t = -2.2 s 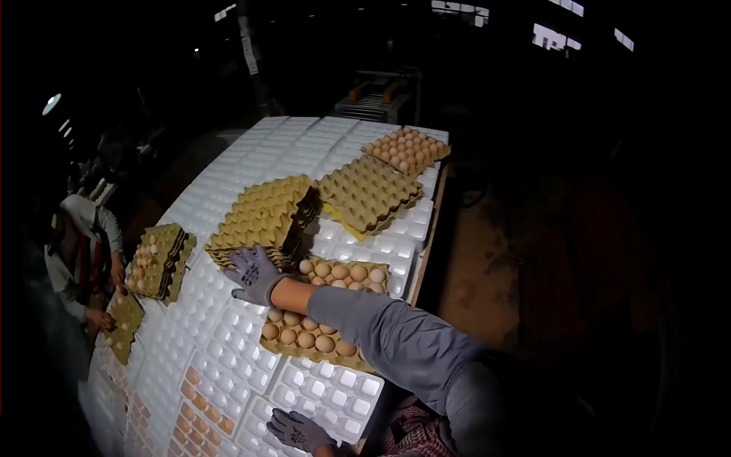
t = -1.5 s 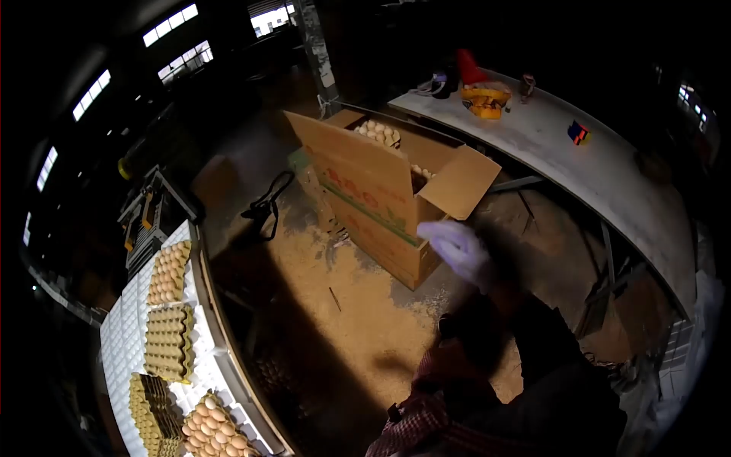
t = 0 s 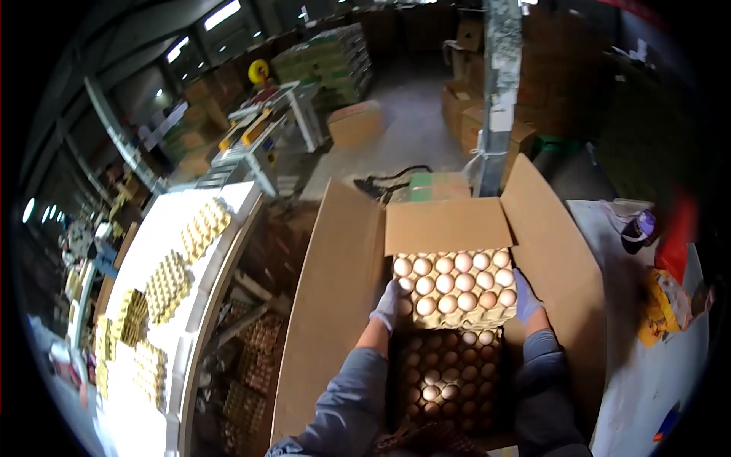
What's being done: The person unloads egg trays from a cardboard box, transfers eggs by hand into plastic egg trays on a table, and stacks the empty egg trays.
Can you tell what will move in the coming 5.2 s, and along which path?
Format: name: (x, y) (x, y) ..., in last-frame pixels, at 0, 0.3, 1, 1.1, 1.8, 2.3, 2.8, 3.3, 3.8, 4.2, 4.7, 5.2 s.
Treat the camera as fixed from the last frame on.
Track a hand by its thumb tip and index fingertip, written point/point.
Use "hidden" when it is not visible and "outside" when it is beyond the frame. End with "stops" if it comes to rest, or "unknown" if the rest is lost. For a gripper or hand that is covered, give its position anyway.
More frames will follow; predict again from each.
olive pulp egg tray: (455, 286) (457, 285) (455, 283) (455, 285) (187, 443) outside (129, 437) (137, 434) stops
left hand: (397, 279)/(410, 286) (396, 273)/(406, 279) (390, 254)/(401, 260) (389, 263)/(402, 267) (151, 451)/(166, 427) unknown
right hand: (514, 271)/(500, 270) (513, 272)/(505, 263) (499, 258)/(494, 252) (494, 262)/(488, 253) (202, 386)/(202, 368) (140, 427)/(141, 421) (125, 414)/(129, 419) (136, 451)/(129, 448) (123, 436)/(122, 432) (129, 437)/(123, 433) outside outside

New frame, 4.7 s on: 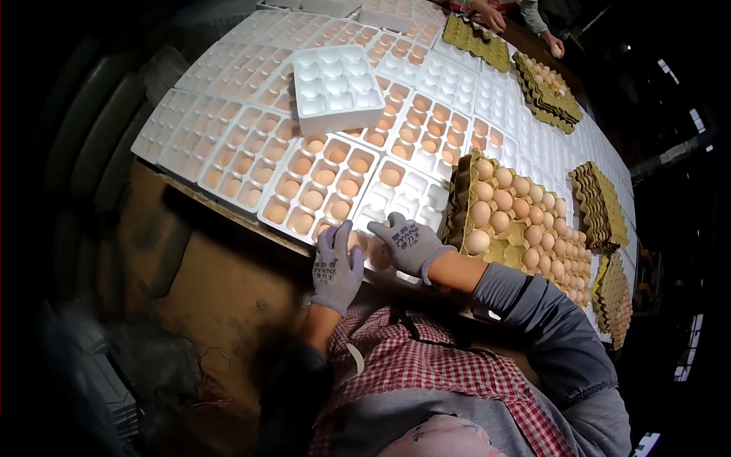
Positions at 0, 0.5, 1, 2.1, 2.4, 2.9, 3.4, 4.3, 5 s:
left hand: (360, 249)/(348, 225) (392, 203)/(395, 186) (478, 255)/(482, 225) (420, 188)/(415, 168) (414, 157)/(407, 139) (429, 118)/(422, 110) (451, 105)/(451, 96) (507, 191)/(508, 173) (539, 219)/(535, 202)
right hand: (384, 254)/(379, 234) (414, 211)/(409, 190) (534, 220)/(532, 205) (461, 187)/(463, 172) (434, 173)/(435, 169) (444, 155)/(439, 149) (462, 86)/(462, 86) (543, 196)/(536, 183) (559, 192)/(568, 202)

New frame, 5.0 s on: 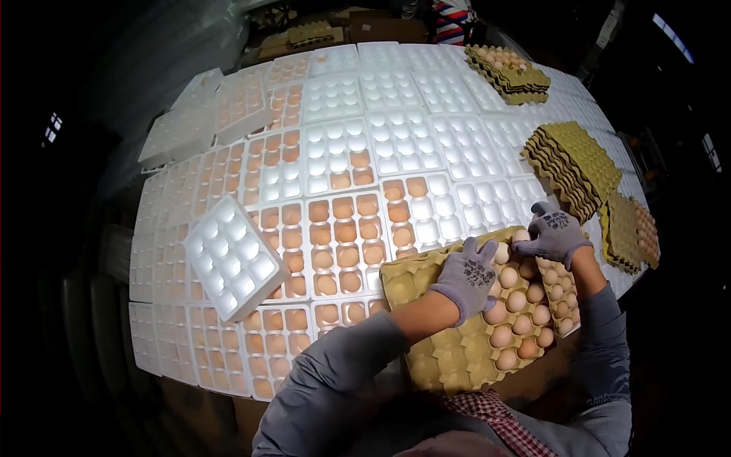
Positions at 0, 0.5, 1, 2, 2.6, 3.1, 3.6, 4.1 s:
left hand: (493, 300)/(483, 273) (317, 189)/(303, 177) (290, 155)/(278, 149) (526, 275)/(525, 254) (505, 325)/(493, 298) (271, 205)/(264, 186) (271, 173)/(263, 166) (329, 135)/(318, 124)
right hand: (510, 242)/(528, 232) (325, 159)/(334, 149) (312, 151)/(313, 143) (545, 295)/(545, 280) (521, 314)/(518, 294) (349, 173)/(354, 149) (322, 121)/(322, 112) (375, 136)/(373, 126)

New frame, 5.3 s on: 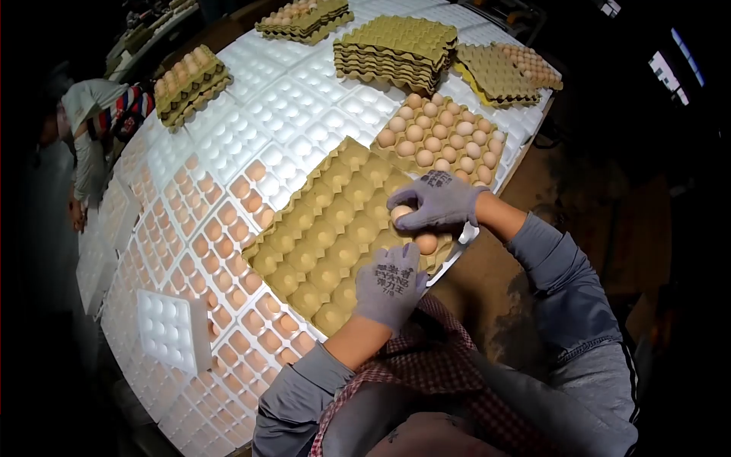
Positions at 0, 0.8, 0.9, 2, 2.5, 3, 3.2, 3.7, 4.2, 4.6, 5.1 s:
brown egg: (426, 243) (426, 243) (426, 243) (392, 169) (293, 146) hidden hidden hidden (267, 158) (272, 125) (509, 300)
brown egg: (402, 216) (291, 153) (281, 165) hidden hidden hidden hidden hidden hidden hidden hidden
left hand: (422, 276)/(412, 257) (279, 197)/(265, 187) (281, 201)/(269, 195) (203, 251)/(200, 239) (233, 332)/(226, 323) (253, 280)/(246, 269) (258, 284)/(248, 272) (256, 283)/(245, 271) (255, 282)/(244, 270) (257, 281)/(244, 270) (268, 293)/(243, 280)
right hand: (412, 222)/(402, 208) (292, 164)/(280, 146) (282, 171)/(278, 160) (400, 178)/(377, 162) (298, 149)/(291, 148) (277, 157)/(278, 155) (274, 155)/(272, 153) (275, 157)/(276, 156) (274, 159)/(270, 152) (285, 121)/(283, 120) (520, 295)/(502, 277)

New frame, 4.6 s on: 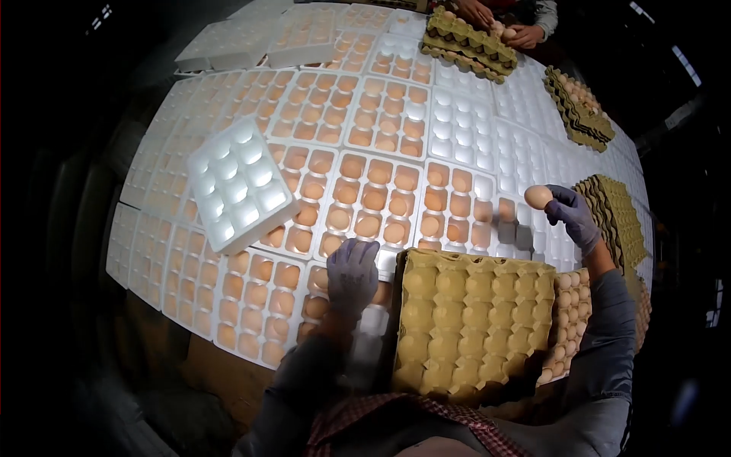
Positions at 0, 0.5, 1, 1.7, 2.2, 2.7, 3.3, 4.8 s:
olive pulp egg tray: (474, 323) (474, 323) (474, 323) (474, 323) (474, 323) (474, 323) (637, 230) (626, 221)
brown egg: (538, 197) (484, 455) (399, 367) hidden hidden hidden hidden hidden
left hand: (373, 263)/(375, 244) (370, 284)/(364, 249) (313, 330)/(310, 310) (314, 314)/(308, 298) (318, 328)/(313, 311) (344, 338)/(344, 313) (375, 360)/(383, 336) (420, 388)/(431, 364)
right hand: (549, 209)/(540, 198) outside/(497, 440) (402, 362)/(402, 358) (430, 324)/(432, 325) (390, 335)/(396, 329) (449, 451)/(469, 442) (632, 316)/(663, 283) (488, 387)/(484, 359)

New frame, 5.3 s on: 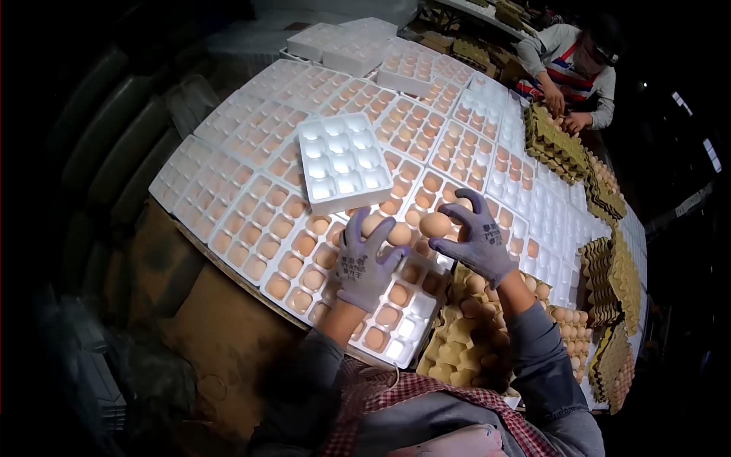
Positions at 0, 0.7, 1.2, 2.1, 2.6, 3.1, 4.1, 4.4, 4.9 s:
white twelve-cell egg tray: (344, 160) (344, 160) (380, 185) (381, 188) (381, 188) (381, 188) (409, 177) (368, 145) (399, 131)
pair of brown eggs: hidden hidden hidden (482, 282) (422, 226) (336, 187) hidden hidden hidden
pair of brown eggs: hidden hidden hidden (541, 286) (485, 209) hidden hidden hidden hidden
left hand: (403, 252)/(391, 223) (341, 131)/(334, 117) (376, 190)/(395, 176) (482, 288)/(493, 266) (435, 246)/(425, 215) (351, 194)/(342, 176) (369, 241)/(397, 212) (322, 176)/(348, 157) (453, 326)/(444, 303)
right hand: (435, 246)/(443, 213) (354, 133)/(352, 125) (526, 302)/(526, 284) (532, 290)/(537, 262) (471, 227)/(478, 202) (367, 138)/(366, 125) (447, 236)/(443, 218) (517, 325)/(518, 307) (527, 350)/(523, 340)

